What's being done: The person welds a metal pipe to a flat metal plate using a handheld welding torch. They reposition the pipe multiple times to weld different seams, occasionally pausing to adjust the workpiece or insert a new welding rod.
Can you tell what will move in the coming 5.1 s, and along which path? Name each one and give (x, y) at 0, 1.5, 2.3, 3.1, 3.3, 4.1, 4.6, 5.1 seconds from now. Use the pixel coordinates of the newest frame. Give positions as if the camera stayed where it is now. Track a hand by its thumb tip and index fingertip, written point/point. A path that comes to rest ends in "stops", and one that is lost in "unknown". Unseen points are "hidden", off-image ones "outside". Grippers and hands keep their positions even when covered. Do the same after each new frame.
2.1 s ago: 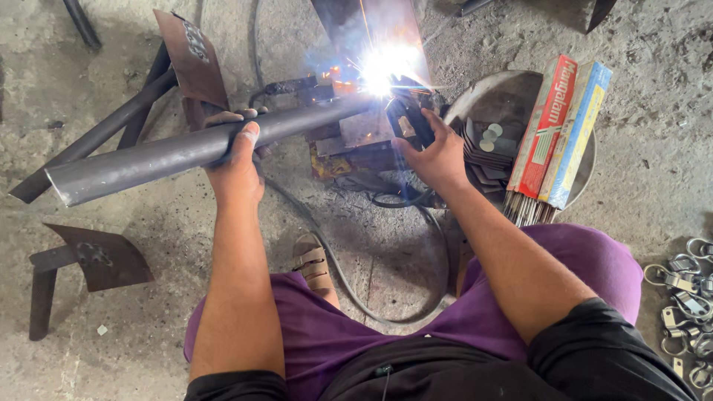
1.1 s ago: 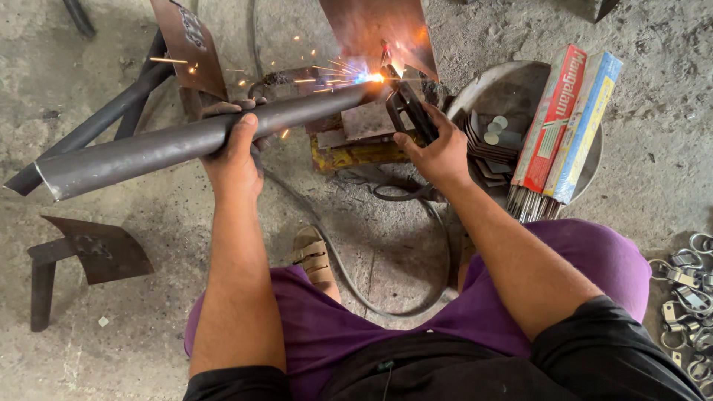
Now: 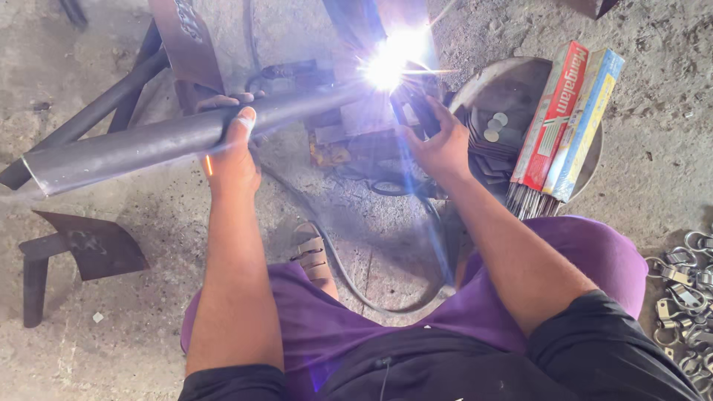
steel pipe with flat plate attached: (265, 114) (263, 113) (265, 113) (320, 101) (367, 31) (378, 59) (386, 79) (386, 79)
black welding electrode holder: (417, 107) (415, 100) (415, 110) (551, 77) (590, 84) (625, 94) (661, 110) (693, 127)
short welding rod stub: (426, 72) hidden (420, 72) outside (617, 2) (679, 13) outside hidden
left hand: (251, 114)/(231, 104) (250, 110)/(228, 102) (249, 112)/(226, 103) (360, 91)/(346, 78) outside unknown
right hand: (403, 129)/(431, 96) (400, 127)/(430, 97) (400, 130)/(427, 100) (602, 79)/(541, 88) (637, 84)/(580, 91) (657, 97)/(598, 102) (690, 113)/(620, 115) outside/(664, 123)

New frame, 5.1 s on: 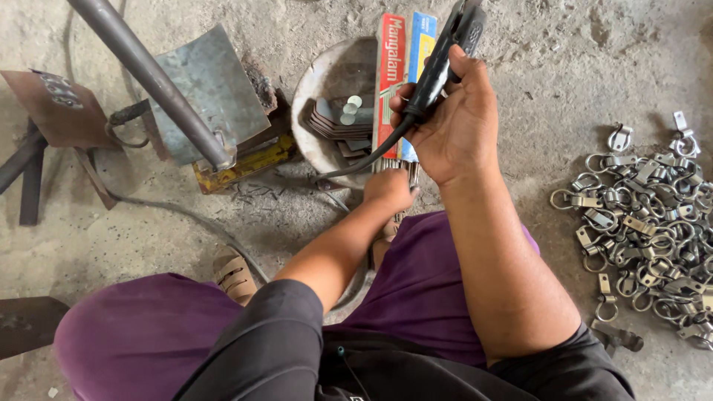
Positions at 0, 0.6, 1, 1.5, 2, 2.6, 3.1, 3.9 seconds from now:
black welding electrode holder: (441, 65) (452, 61) (426, 58) (315, 138) (312, 140) (312, 162) (316, 142) (316, 146)
long welding rod: hidden hidden (338, 246) (317, 272) (291, 304) (301, 247) (266, 225) (263, 208)
left hand: (417, 189)/(401, 183) (404, 201)/(401, 194) (293, 274)/(294, 268) (65, 297)/(72, 286) (268, 234)/(276, 231) (291, 194)/(299, 201) (273, 194)/(270, 181) (267, 199)/(268, 182)
right hand: (464, 53)/(425, 68) (472, 49)/(434, 68) (421, 65)/(406, 69) (315, 150)/(321, 115) (314, 158)/(321, 127) (316, 175)/(322, 146) (317, 161)/(322, 142) (317, 169)/(327, 168)

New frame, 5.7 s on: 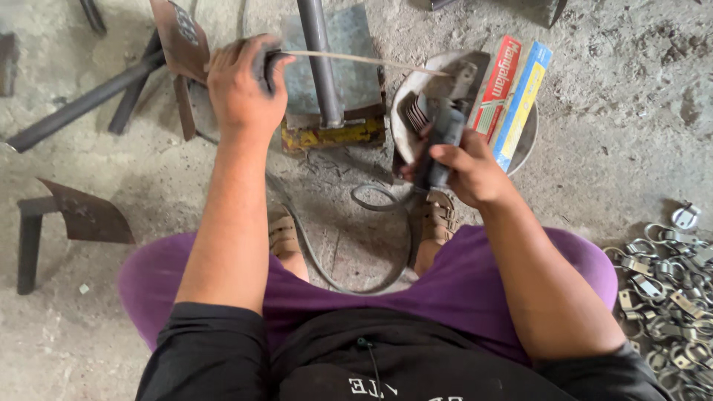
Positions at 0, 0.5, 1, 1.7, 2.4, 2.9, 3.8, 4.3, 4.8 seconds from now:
steel pipe with flat plate attached: (319, 56) (301, 33) (285, 12) (278, 111) stops
black welding electrode holder: (448, 131) (589, 88) (507, 79) (423, 102) (407, 125) (416, 109) (423, 108) stops
long welding rod: (362, 59) (401, 39) (438, 21) (378, 54) (367, 69) (371, 58) (376, 57) (385, 65) (379, 56)
right hand: (437, 151)/(426, 133) (569, 81)/(585, 80) (471, 113)/(498, 89) (392, 141)/(430, 94) (386, 157)/(416, 113) (385, 147)/(418, 105) (391, 147)/(422, 113) (389, 140)/(420, 104) (391, 142)/(422, 111)

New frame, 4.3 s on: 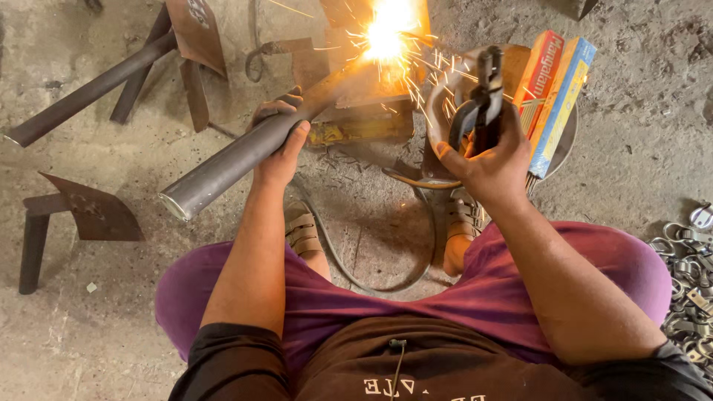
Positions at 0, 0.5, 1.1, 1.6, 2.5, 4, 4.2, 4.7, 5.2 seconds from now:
steel pipe with flat plate attached: (310, 106) (308, 107) (309, 107) (310, 106) (308, 106) (308, 106) (308, 106) (308, 106) (354, 115)
black welding electrode holder: (487, 106) (480, 107) (490, 103) (480, 106) (478, 107) (481, 105) (480, 105) (478, 104) (499, 91)
long welding rod: (440, 63) (432, 52) (443, 43) (431, 54) (430, 54) (434, 53) (433, 52) (429, 51) (429, 26)
left hand: (306, 124)/(292, 110) (305, 125)/(291, 112) (306, 126)/(291, 112) (302, 127)/(288, 113) (301, 128)/(286, 115) (300, 129)/(284, 115) (300, 129)/(284, 115) (299, 129)/(285, 115) (362, 148)/(366, 129)
right hand: (441, 144)/(475, 107) (439, 146)/(474, 114) (443, 142)/(486, 100) (439, 147)/(473, 115) (437, 150)/(473, 117) (439, 145)/(475, 115) (438, 144)/(474, 112) (437, 148)/(472, 113) (453, 139)/(507, 80)

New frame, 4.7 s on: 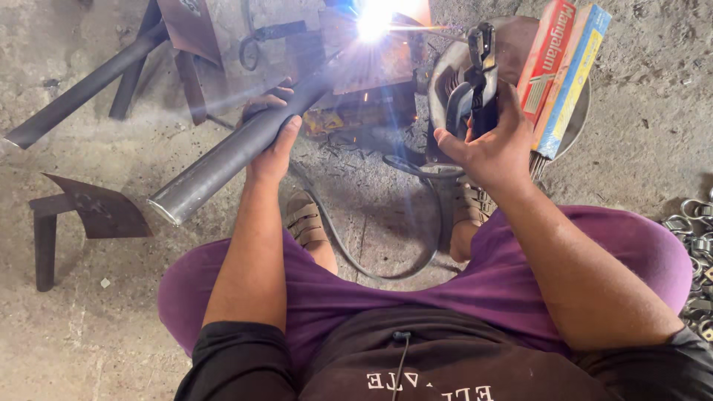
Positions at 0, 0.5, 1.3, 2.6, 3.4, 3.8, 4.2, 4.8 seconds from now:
steel pipe with flat plate attached: (305, 95) (353, 102) (431, 99) stops
black welding electrode holder: (482, 85) (505, 70) (458, 73) (466, 74) (475, 64) (460, 72) (463, 68) (463, 87)
long welding rod: (429, 29) (428, 2) (399, 34) (404, 34) (403, 20) (400, 32) (400, 30) hidden
left hand: (297, 119)/(282, 105) (363, 136)/(366, 116) (472, 162)/(485, 155) (471, 167)/(477, 166) (473, 163)/(478, 163) (469, 167)/(477, 163) stops
right hand: (440, 133)/(476, 94) (457, 123)/(513, 57) (445, 123)/(465, 48) (447, 119)/(470, 46) (453, 114)/(480, 48) (443, 119)/(466, 54) (446, 116)/(472, 49) (453, 123)/(469, 68)

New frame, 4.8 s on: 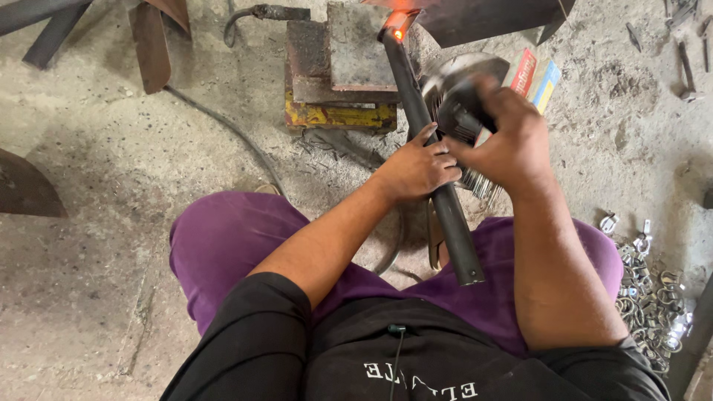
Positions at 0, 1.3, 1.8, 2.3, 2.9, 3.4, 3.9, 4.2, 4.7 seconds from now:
steel pipe with flat plate attached: (417, 111) (417, 113) (419, 116) (415, 114) (326, 66) (295, 37) (279, 17) stops
black welding electrode holder: (466, 102) (480, 89) (478, 89) (499, 88) (521, 72) (495, 64) (485, 70) stops
long welding rod: hidden (426, 43) (433, 44) (433, 22) (458, 18) (439, 22) (436, 26) stops
left hand: (448, 178)/(453, 176) (446, 178)/(449, 177) (443, 180)/(452, 176) (443, 176)/(449, 175) (352, 73)/(334, 55) (297, 44)/(274, 20) (277, 18)/outside (283, 23)/outside (285, 18)/outside
right hand: (450, 134)/(476, 86) (452, 132)/(490, 71) (456, 135)/(491, 76) (464, 122)/(513, 64) (481, 111)/(517, 88) (464, 105)/(494, 76) (454, 112)/(485, 83) stops

